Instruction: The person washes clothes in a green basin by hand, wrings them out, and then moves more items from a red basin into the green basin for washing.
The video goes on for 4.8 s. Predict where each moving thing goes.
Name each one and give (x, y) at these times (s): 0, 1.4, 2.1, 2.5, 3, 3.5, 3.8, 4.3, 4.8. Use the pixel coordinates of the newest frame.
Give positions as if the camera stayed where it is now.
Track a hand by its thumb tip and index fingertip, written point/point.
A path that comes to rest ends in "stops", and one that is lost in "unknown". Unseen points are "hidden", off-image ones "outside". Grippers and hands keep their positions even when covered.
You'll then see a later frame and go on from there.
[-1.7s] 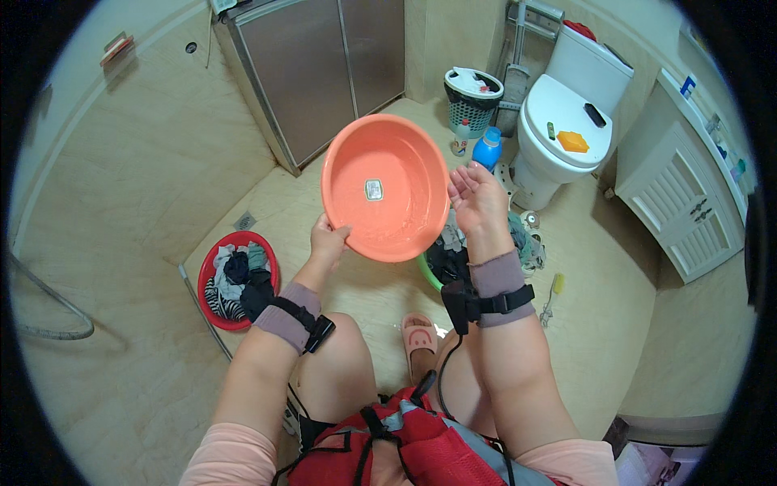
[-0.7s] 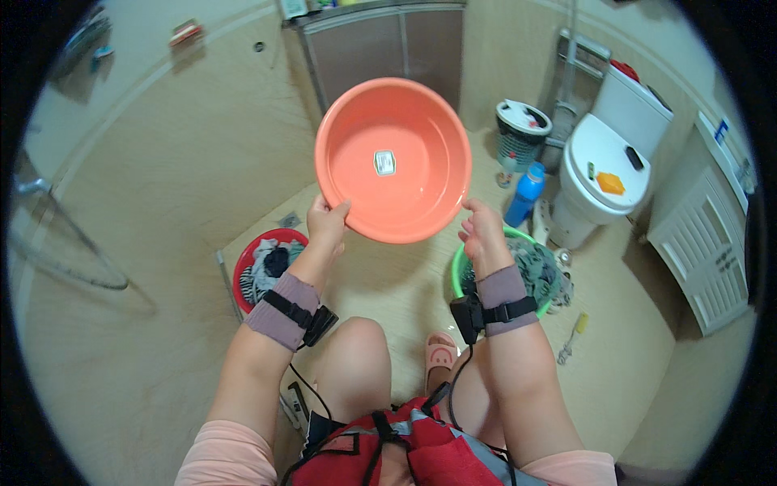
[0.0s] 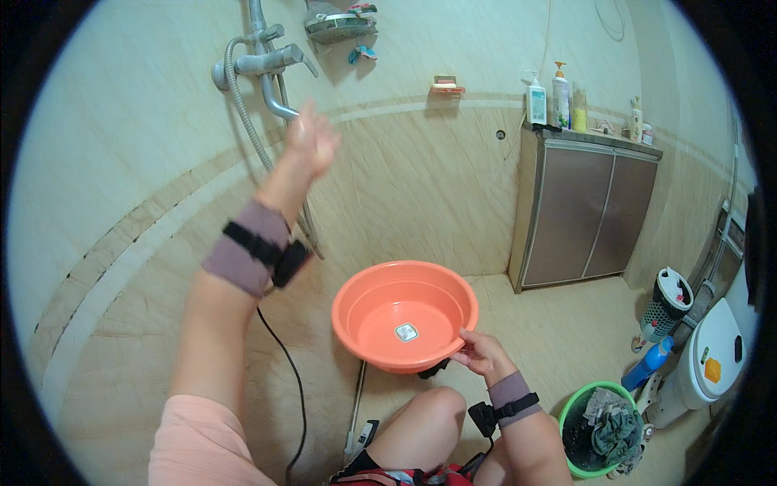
orange plastic basin: (404, 317) (416, 335) (418, 341) stops
left hand: (308, 97)/(320, 115) (301, 39)/(315, 61) (306, 42)/(320, 58) (315, 42)/(319, 48) (319, 58)/(310, 50) (321, 71)/(309, 52) (324, 81)/(311, 53) (327, 90)/(314, 53) (331, 92)/(317, 53)
right hand: (462, 328)/(453, 329) (463, 336)/(459, 341) (463, 340)/(460, 344) (463, 340)/(460, 345) (464, 340)/(460, 347) (461, 341)/(458, 345) stops

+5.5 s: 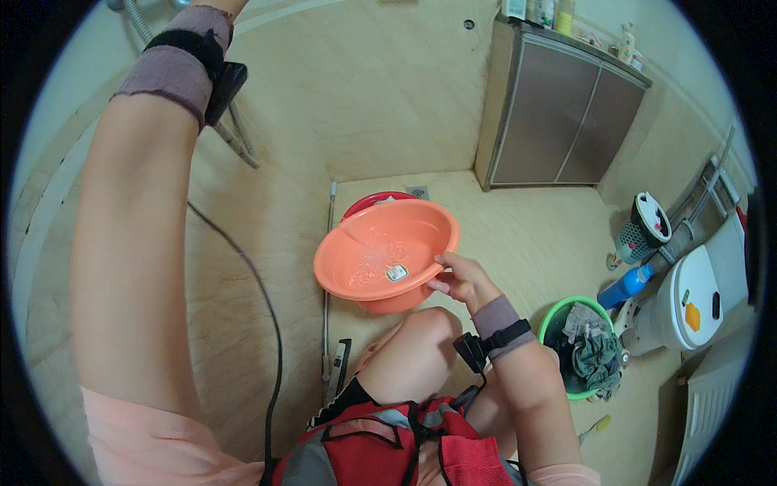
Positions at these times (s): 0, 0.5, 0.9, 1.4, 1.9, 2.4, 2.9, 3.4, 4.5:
orange plastic basin: (386, 255) (453, 220) (430, 211) (417, 216) (405, 210) (392, 192) (346, 173) (365, 154) (518, 188)
left hand: outside (382, 211)/(374, 214) (380, 246)/(386, 239) (372, 244)/(375, 239) (368, 242)/(370, 234) (355, 229)/(356, 223) (317, 198)/(303, 176) (328, 190)/(318, 158) (486, 204)/(489, 206)
right hand: (437, 257)/(433, 258) (511, 249)/(506, 247) (510, 245)/(501, 243) (533, 238)/(532, 236) (533, 236)/(530, 236) (531, 236)/(527, 238) (522, 237)/(518, 237) (520, 237)/(517, 238) (579, 252)/(575, 252)

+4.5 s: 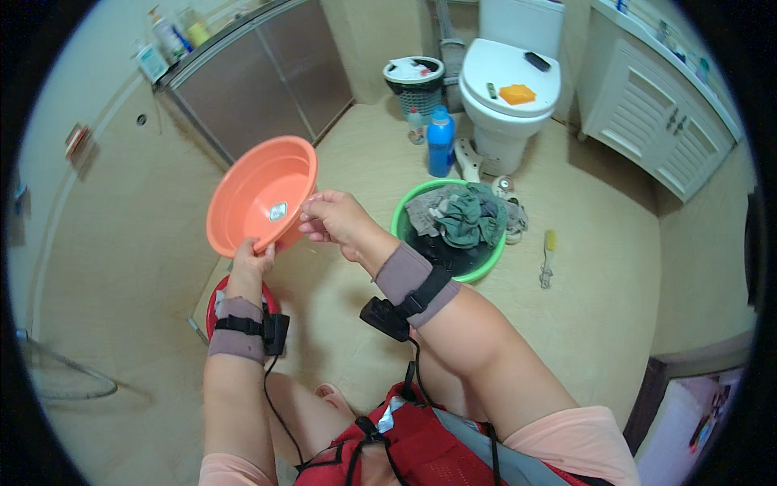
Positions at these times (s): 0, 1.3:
orange plastic basin: (262, 197) (322, 233)
left hand: (253, 236)/(259, 233) (329, 275)/(337, 268)
right hand: (302, 206)/(302, 208) (515, 193)/(518, 203)

